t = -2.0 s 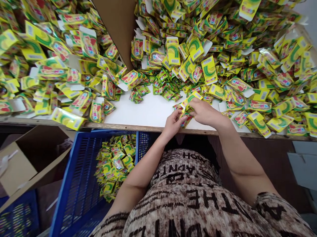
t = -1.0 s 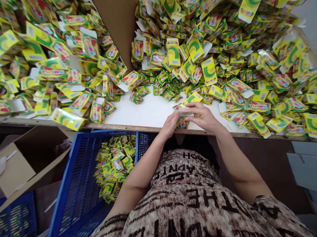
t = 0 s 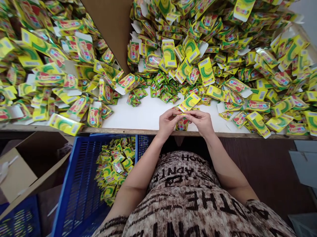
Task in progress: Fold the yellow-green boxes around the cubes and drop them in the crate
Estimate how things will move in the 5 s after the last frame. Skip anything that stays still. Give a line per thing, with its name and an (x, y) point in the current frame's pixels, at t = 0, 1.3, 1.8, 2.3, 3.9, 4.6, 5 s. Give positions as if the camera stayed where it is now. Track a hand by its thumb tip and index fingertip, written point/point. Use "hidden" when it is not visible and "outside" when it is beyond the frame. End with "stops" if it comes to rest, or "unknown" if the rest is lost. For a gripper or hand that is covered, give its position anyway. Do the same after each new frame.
yellow-green box: (189, 102) (189, 102) (193, 101) (135, 114) (143, 119) (145, 120) (146, 121)
bunch of small wrapped cubes: hidden (194, 113) (198, 120) (202, 125) (202, 116) (177, 108) (173, 109)
right hand: (185, 115)/(184, 112) (193, 105)/(189, 99) (197, 120)/(197, 115) (199, 126)/(202, 121) (205, 121)/(198, 114) (172, 113)/(178, 107) (171, 113)/(176, 108)

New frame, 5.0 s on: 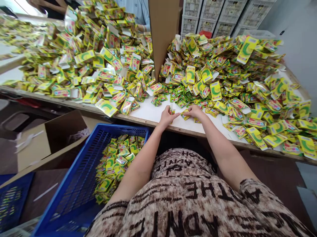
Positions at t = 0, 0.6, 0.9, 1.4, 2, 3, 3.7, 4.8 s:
yellow-green box: (171, 112) (181, 116) (186, 119) (187, 120) (188, 119) (188, 120) (189, 121) hidden
bunch of small wrapped cubes: hidden hidden hidden hidden hidden hidden (200, 105) (200, 126)
left hand: (180, 114)/(171, 113) (186, 119)/(179, 114) (192, 120)/(185, 117) (191, 118)/(189, 118) (187, 113)/(187, 112) (189, 117)/(189, 113) (192, 119)/(193, 116) (160, 94)/(161, 93)
right hand: (184, 116)/(189, 112) (184, 113)/(184, 111) (188, 113)/(187, 108) (189, 115)/(187, 116) (192, 111)/(191, 111) (191, 116)/(191, 115) (196, 108)/(196, 106) (198, 125)/(199, 124)

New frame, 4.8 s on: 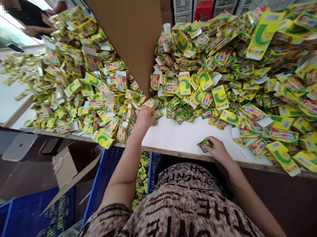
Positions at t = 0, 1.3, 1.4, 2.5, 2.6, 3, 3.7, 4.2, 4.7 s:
yellow-green box: (149, 105) (171, 122) (172, 123) (194, 138) (195, 141) (194, 143) (193, 146) (193, 146) (193, 143)
bunch of small wrapped cubes: (205, 145) (207, 136) (214, 136) (203, 126) (201, 132) (195, 137) hidden hidden hidden
left hand: (154, 113)/(155, 112) (180, 126)/(178, 122) (173, 122)/(169, 117) (195, 139)/(193, 134) (195, 141)/(194, 136) (197, 144)/(195, 140) (191, 139)/(196, 137) (193, 142)/(193, 137) (193, 134)/(193, 132)
right hand: (203, 144)/(204, 142) (205, 135)/(209, 134) (210, 135)/(213, 133) (202, 130)/(203, 126) (200, 132)/(198, 129) (199, 139)/(195, 139) (200, 140)/(198, 139) (196, 142)/(194, 140) (196, 135)/(195, 133)

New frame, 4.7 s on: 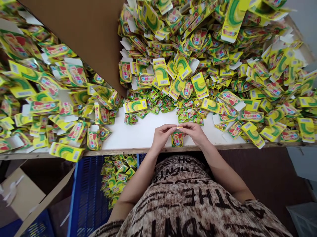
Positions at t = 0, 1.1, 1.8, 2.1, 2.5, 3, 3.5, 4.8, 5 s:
yellow-green box: (178, 137) (153, 156) hidden hidden hidden hidden hidden hidden hidden
yellow-green box: (135, 105) (135, 105) (135, 105) (135, 105) (142, 107) (169, 131) (182, 132) (183, 139) (184, 138)
bunch of small wrapped cubes: hidden hidden (183, 117) (183, 117) (187, 125) (176, 126) (193, 120) hidden hidden
left hand: (177, 128)/(176, 125) (157, 150)/(160, 143) (158, 134)/(158, 133) (133, 113)/(129, 108) (139, 114)/(133, 107) (171, 132)/(168, 135) (187, 136)/(179, 120) (183, 136)/(183, 132) (183, 134)/(185, 133)
right hand: (179, 129)/(179, 127) (202, 112)/(204, 107) (185, 120)/(180, 117) (184, 117)/(180, 114) (185, 127)/(184, 125) (173, 128)/(175, 126) (192, 119)/(194, 118) (188, 135)/(186, 131) (188, 135)/(187, 130)

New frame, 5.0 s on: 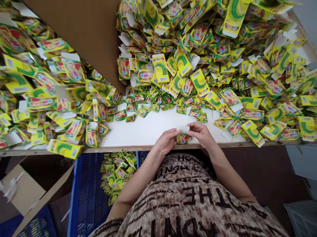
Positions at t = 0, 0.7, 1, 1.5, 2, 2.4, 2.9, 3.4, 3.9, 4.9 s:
yellow-green box: (183, 136) (183, 134) (183, 137) (183, 137) (137, 174) hidden hidden hidden hidden hidden
yellow-green box: (176, 84) (176, 84) (176, 84) (176, 84) (176, 84) (176, 84) (176, 84) (176, 84) (179, 84) (186, 136)
bunch of small wrapped cubes: hidden hidden hidden (195, 114) (187, 125) (196, 115) (190, 121) (191, 122) (185, 142) (187, 127)
left hand: (182, 132)/(185, 131) (182, 126)/(182, 123) (182, 134)/(182, 128) (184, 135)/(185, 129) (141, 171)/(144, 166) (148, 162)/(149, 162) (187, 120)/(186, 119) (191, 126)/(187, 123) (174, 95)/(179, 90) (189, 137)/(185, 129)
right hand: (187, 133)/(186, 128) (184, 126)/(184, 126) (184, 133)/(184, 128) (187, 131)/(185, 130) (185, 124)/(187, 120) (192, 113)/(195, 110) (188, 121)/(189, 120) (187, 123)/(188, 123) (184, 143)/(183, 141) (187, 126)/(185, 126)

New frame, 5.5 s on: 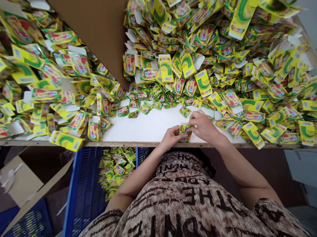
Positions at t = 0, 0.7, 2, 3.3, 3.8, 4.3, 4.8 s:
yellow-green box: (235, 129) (235, 129) (235, 129) (235, 129) (235, 129) (228, 126) (205, 129)
bunch of small wrapped cubes: (208, 120) (208, 120) (208, 120) (200, 119) (253, 136) (249, 141) (245, 129)
left hand: (189, 137)/(188, 131) (189, 136)/(190, 132) (187, 132)/(188, 127) (131, 168)/(124, 170) (202, 138)/(203, 138) (229, 132)/(243, 131) (210, 132)/(206, 128)
right hand: (187, 128)/(187, 129) (185, 138)/(185, 136) (190, 129)/(188, 127) (199, 118)/(200, 113) (245, 135)/(251, 130) (244, 138)/(249, 136) (239, 128)/(244, 123)

